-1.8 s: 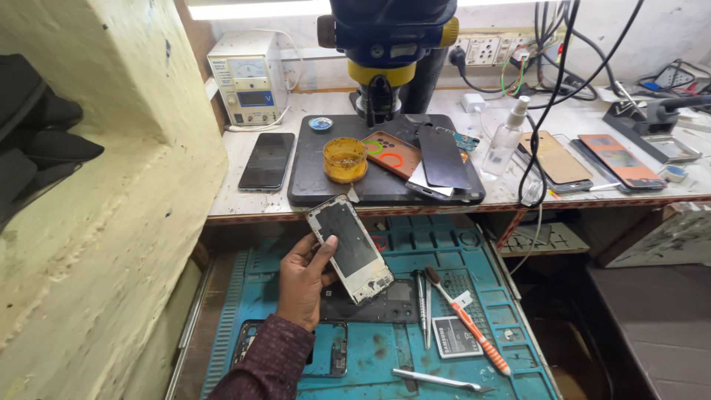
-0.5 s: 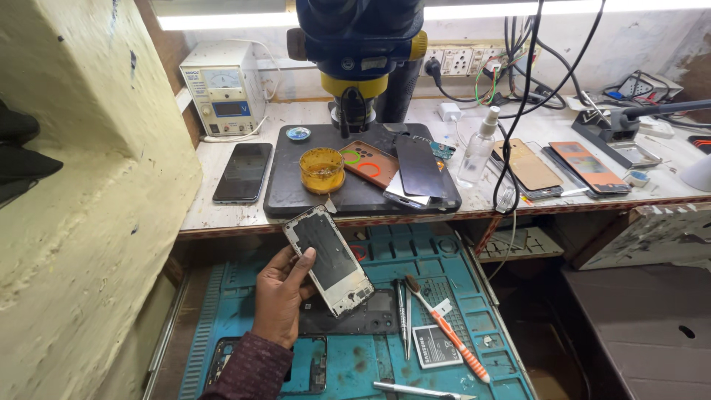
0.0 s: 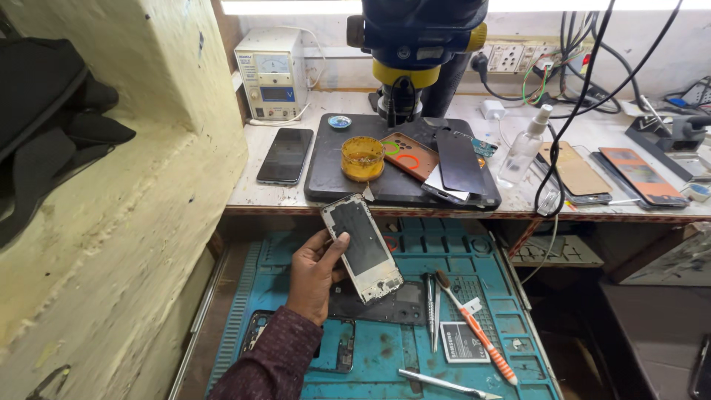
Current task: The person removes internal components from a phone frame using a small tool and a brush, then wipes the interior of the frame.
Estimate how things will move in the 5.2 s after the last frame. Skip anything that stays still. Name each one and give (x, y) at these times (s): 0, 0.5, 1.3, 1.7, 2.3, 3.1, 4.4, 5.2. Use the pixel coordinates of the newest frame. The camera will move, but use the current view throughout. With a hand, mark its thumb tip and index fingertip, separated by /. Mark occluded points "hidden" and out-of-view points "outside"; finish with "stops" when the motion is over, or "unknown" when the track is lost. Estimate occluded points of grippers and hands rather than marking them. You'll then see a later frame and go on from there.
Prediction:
white phone frame with black centre: (361, 248) (362, 252) (366, 277) (379, 304) (388, 337) (385, 340) (384, 344) (387, 347)
silver craft knife: (449, 384) (449, 384) (440, 375) (498, 307) (463, 322) (475, 340) (471, 340) (462, 337)
left hand: (345, 239)/(349, 229) (345, 240)/(349, 230) (357, 250)/(367, 244) (383, 276)/(385, 263) (404, 302)/(414, 286) (405, 306)/(419, 287) (406, 310)/(422, 290) (410, 316)/(427, 300)

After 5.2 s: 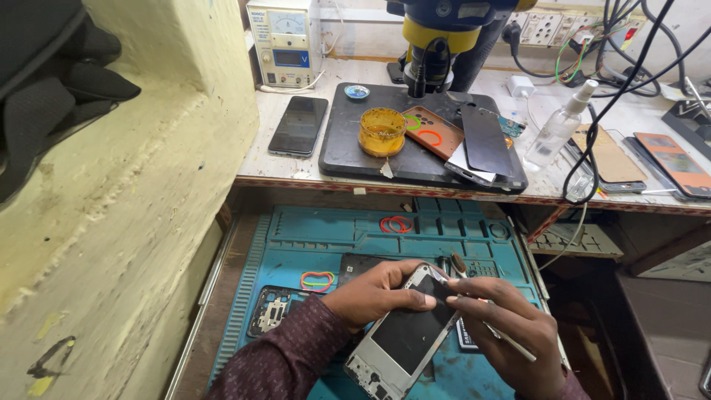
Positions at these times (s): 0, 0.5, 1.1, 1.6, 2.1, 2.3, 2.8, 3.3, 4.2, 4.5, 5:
white phone frame with black centre: (404, 332) (403, 333) (399, 333) (398, 334) (399, 333) (398, 333) (398, 333) (403, 334) (417, 270) (378, 294) (355, 334)
silver craft knife: (492, 328) (497, 325) (490, 308) (495, 311) (490, 314) (488, 313) (489, 314) (516, 288) (501, 303) (523, 317) outside
left hand: (431, 302)/(448, 286) (430, 302)/(447, 286) (426, 306)/(442, 293) (425, 307)/(445, 290) (426, 307)/(444, 293) (426, 307)/(444, 293) (426, 307)/(443, 295) (428, 309)/(444, 293) (399, 246)/(404, 234) (364, 269)/(365, 257) (344, 305)/(332, 277)
right hand: (464, 318)/(456, 300) (466, 316)/(458, 298) (464, 306)/(453, 286) (464, 311)/(456, 286) (464, 310)/(454, 289) (461, 312)/(450, 291) (460, 311)/(451, 291) (486, 284)/(469, 273) (470, 297)/(465, 306) (523, 298)/(483, 313) (446, 397)/(441, 382)

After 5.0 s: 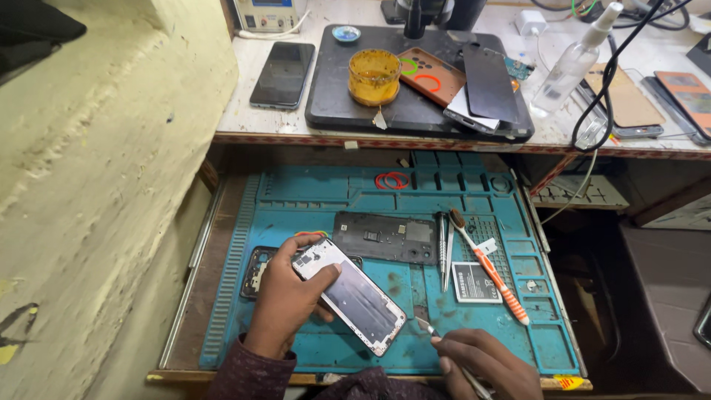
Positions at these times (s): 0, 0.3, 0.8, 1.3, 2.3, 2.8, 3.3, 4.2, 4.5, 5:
white phone frame with black centre: (349, 297) (351, 297) (349, 298) (349, 299) (345, 292) (334, 276) (334, 277) (383, 305) (352, 275) (345, 254)
silver craft knife: (458, 362) (452, 373) (440, 366) (436, 367) (474, 312) (459, 319) stops
orange and white toothbrush: (489, 268) (489, 268) (489, 268) (489, 268) (489, 268) (499, 247) (481, 320) (466, 287) (503, 242) (490, 250)
left hand: (337, 267)/(324, 239) (341, 266)/(322, 245) (339, 269)/(320, 249) (338, 270)/(319, 252) (332, 263)/(314, 239) (315, 250)/(311, 238) (309, 245)/(314, 239) (362, 271)/(365, 257) (329, 244)/(331, 246) (329, 243)/(322, 223)
right hand: (443, 356)/(438, 341) (437, 365)/(434, 342) (432, 364)/(426, 347) (425, 359)/(422, 340) (457, 323)/(480, 312) (495, 271)/(509, 259) (489, 317)/(471, 296) (462, 293)/(453, 269) (495, 257)/(493, 225) (563, 75)/(611, 62)

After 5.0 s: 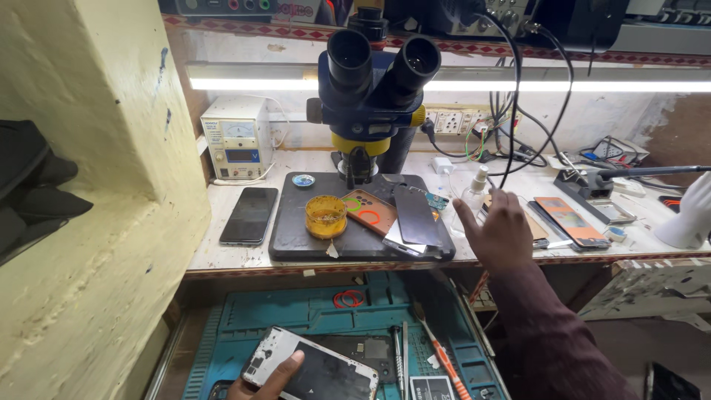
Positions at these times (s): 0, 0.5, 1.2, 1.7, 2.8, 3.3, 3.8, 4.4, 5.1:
white phone frame with black centre: (311, 369) (303, 375) (304, 372) outside outside outside outside outside (285, 392)
clear spray bottle: (470, 202) (440, 337) outside (408, 389) (410, 352) (414, 352) (416, 366) (459, 325) (464, 205)
left hand: (296, 359)/(288, 339) (278, 331)/(292, 338) (282, 328)/(300, 341) (319, 344)/(331, 362) (361, 375)/(362, 390) (360, 376)/(364, 394) (357, 373)/(364, 377) (349, 372)/(348, 393) (265, 351)/(274, 358)
right hand: (460, 206)/(489, 195) (441, 343)/(448, 285) outside/(374, 385) outside/(371, 380) (396, 371)/(376, 333) (402, 376)/(382, 335) (405, 393)/(382, 350) (436, 343)/(449, 300) (468, 209)/(508, 178)

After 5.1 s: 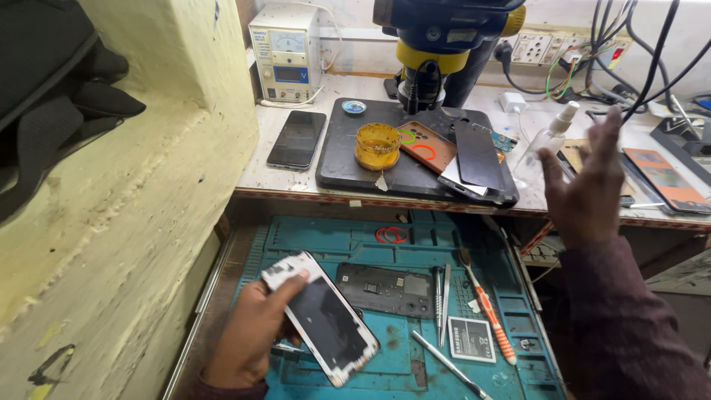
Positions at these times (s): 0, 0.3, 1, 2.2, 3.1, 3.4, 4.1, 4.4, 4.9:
white phone frame with black centre: (320, 318) (274, 281) (270, 290) (327, 340) stops
silver craft knife: (451, 366) (451, 366) hidden (450, 345) (426, 393) (424, 388) (419, 391) (414, 389) (424, 391)
black open phone chassis: (290, 340) (290, 340) (283, 349) (379, 280) stops
left hand: (303, 278)/(311, 285) (250, 251)/(260, 255) (245, 255)/(256, 259) (317, 316)/(293, 290) (313, 312)/(286, 300) stops
right hand: (545, 151)/(611, 114) (393, 328)/(398, 277) (312, 380)/(324, 315) (476, 381)/(484, 378) (414, 387)/(407, 365) (412, 385)/(404, 362) (405, 392)/(397, 370) (406, 391)/(395, 371) (407, 387)/(396, 367)

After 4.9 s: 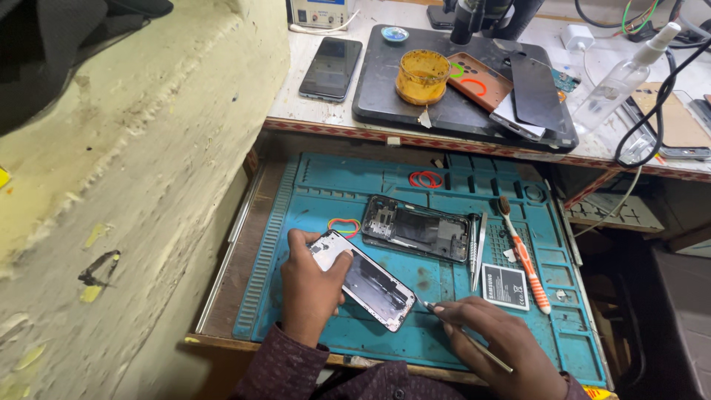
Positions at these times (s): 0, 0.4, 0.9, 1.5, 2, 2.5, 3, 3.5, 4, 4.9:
silver craft knife: (468, 337) (454, 327) (450, 326) (435, 315) (423, 305) (466, 335) (469, 332) (457, 328) (442, 318) (426, 305)
right hand: (446, 332)/(435, 313) (438, 326)/(426, 304) (430, 321)/(421, 300) (418, 313)/(410, 291) (404, 304)/(399, 283) (450, 334)/(442, 312) (451, 333)/(437, 314) (444, 330)/(426, 310) (432, 323)/(414, 301) (414, 312)/(401, 289)

